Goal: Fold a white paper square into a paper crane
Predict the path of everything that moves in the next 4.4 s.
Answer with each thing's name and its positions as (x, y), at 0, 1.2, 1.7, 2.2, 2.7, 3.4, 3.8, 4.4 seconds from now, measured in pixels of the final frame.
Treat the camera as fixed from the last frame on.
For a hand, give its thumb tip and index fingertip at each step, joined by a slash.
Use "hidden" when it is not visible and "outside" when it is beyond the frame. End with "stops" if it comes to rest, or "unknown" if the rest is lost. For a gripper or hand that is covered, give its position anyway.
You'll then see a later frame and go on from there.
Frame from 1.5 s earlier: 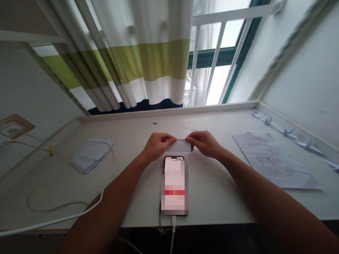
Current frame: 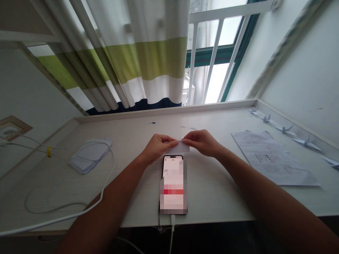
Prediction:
small folded white paper square: (180, 147) (178, 134) (178, 133) (180, 131) (179, 133) stops
left hand: (181, 142)/(179, 143) (179, 143)/(180, 140) (180, 144)/(179, 141) (175, 133)/(173, 132) (174, 131)/(175, 133) (175, 132)/(164, 123) (176, 133)/(172, 130) (175, 132)/(175, 133)
right hand: (181, 142)/(181, 143) (183, 140)/(181, 139) (182, 142)/(177, 140) (182, 130)/(181, 131) (184, 130)/(186, 134) (187, 128)/(191, 132) (183, 133)/(186, 132) (185, 131)/(185, 132)

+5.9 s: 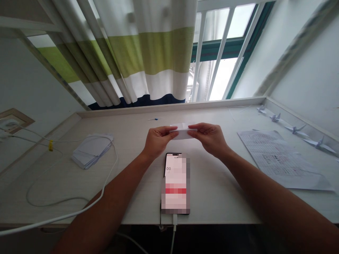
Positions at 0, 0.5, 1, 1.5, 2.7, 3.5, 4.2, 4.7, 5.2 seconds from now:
small folded white paper square: (182, 132) (183, 134) (183, 138) stops
left hand: (181, 133)/(178, 127) (179, 133)/(178, 130) (183, 136)/(182, 134) (183, 134)/(180, 135) (183, 138)/(179, 138) (179, 133)/(176, 135) (182, 134)/(180, 136) stops
right hand: (187, 132)/(187, 127) (187, 131)/(185, 131) (183, 135)/(183, 135) (185, 132)/(185, 136) (184, 135)/(183, 140) (187, 132)/(185, 138) (182, 135)/(183, 137) (182, 137)/(186, 136) (183, 136)/(182, 136)

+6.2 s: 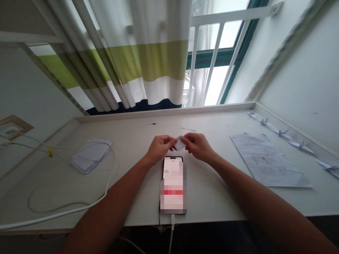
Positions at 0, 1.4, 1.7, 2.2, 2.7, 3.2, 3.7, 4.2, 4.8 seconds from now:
small folded white paper square: (180, 143) (174, 143) stops
left hand: (181, 138)/(179, 142) (173, 143)/(174, 144) (173, 146)/(173, 147) (174, 142)/(175, 143) (173, 145)/(173, 146) (171, 145)/(170, 147) (170, 145)/(170, 144) (170, 145)/(173, 145) (171, 145)/(173, 145)
right hand: (179, 136)/(181, 143) (177, 145)/(173, 145) (177, 143)/(174, 146) (181, 137)/(177, 136) (177, 141)/(175, 144) (176, 140)/(175, 143) (175, 140)/(176, 142) (175, 140)/(177, 140) (178, 139)/(177, 140)

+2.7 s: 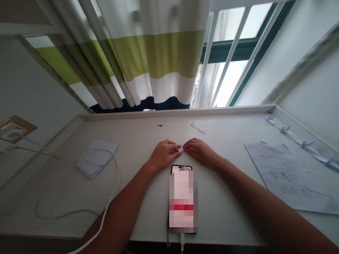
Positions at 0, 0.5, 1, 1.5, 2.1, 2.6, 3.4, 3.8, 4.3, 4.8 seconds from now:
left hand: (180, 152)/(180, 153) (179, 152)/(178, 154) (177, 152)/(178, 151) (178, 151)/(181, 152) (179, 152)/(181, 152) (182, 153)/(183, 155) (182, 158)/(187, 156) (180, 153)/(183, 155) stops

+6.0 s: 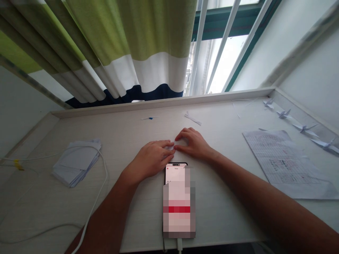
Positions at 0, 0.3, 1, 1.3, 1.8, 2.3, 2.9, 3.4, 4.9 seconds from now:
small folded white paper square: (174, 145) (175, 145) (173, 144) (175, 138) (174, 141) (178, 139) (178, 144) stops
left hand: (173, 155)/(177, 154) (174, 154)/(177, 154) (173, 149)/(174, 139) (180, 146)/(174, 138) (182, 149)/(177, 140) (180, 146)/(171, 137) (181, 149)/(176, 144) (179, 149)/(177, 141) (179, 146)/(176, 139)
right hand: (175, 145)/(176, 142) (179, 140)/(178, 138) (178, 145)/(176, 141) (178, 138)/(178, 132) (176, 141)/(176, 134) (181, 141)/(182, 133) (181, 142)/(173, 137) (181, 142)/(174, 138) (181, 141)/(176, 139)

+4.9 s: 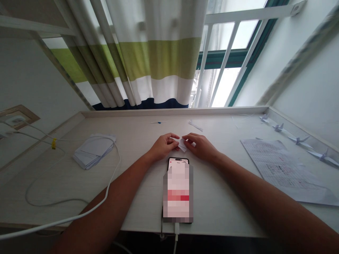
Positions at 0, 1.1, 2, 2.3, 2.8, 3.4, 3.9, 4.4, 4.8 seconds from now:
small folded white paper square: (182, 144) (181, 142) (182, 139) (181, 136) (183, 136) (183, 141) stops
left hand: (182, 143)/(180, 139) (181, 141)/(181, 137) (183, 141)/(176, 137) (183, 140)/(177, 133) (186, 142)/(186, 140) (185, 145)/(186, 144) (186, 143)/(185, 144) (185, 144)/(185, 145) (187, 144)/(180, 147)
right hand: (185, 141)/(180, 140) (185, 139)/(180, 139) (182, 139)/(182, 132) (183, 137)/(187, 138) (182, 140)/(181, 126) (183, 139)/(184, 138) (182, 140)/(185, 140) (183, 138)/(184, 141) (182, 140)/(186, 137)

